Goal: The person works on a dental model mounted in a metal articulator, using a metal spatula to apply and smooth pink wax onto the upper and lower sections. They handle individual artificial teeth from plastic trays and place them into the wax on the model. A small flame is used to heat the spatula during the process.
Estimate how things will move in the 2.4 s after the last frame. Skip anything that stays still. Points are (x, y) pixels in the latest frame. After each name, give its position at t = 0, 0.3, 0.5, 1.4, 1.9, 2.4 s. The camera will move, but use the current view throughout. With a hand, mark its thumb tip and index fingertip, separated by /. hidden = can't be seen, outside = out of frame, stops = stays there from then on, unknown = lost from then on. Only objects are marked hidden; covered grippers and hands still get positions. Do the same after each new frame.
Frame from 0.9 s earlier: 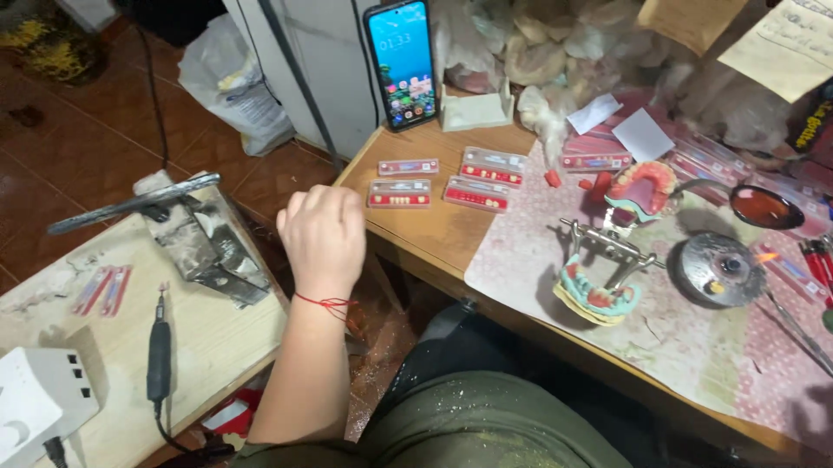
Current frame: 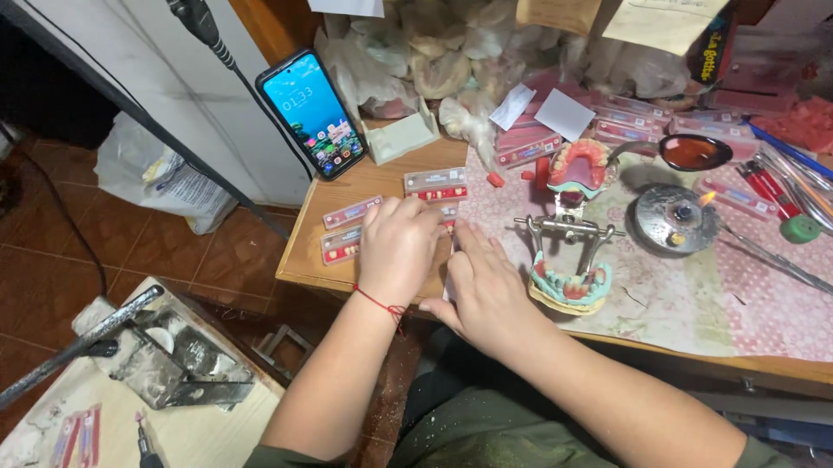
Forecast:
small white artificial tooth: hidden hidden hidden (446, 238) (443, 259) (467, 325)
left hand: (441, 230)/(439, 226) (443, 229)/(440, 230) (439, 226)/(439, 225) (444, 248)/(440, 240) (439, 263)/(438, 257) (453, 324)/(452, 331)
right hand: (418, 306)/(456, 271) (423, 309)/(458, 276) (422, 309)/(456, 275) (423, 308)/(459, 276) (427, 313)/(458, 271) (471, 341)/(454, 312)

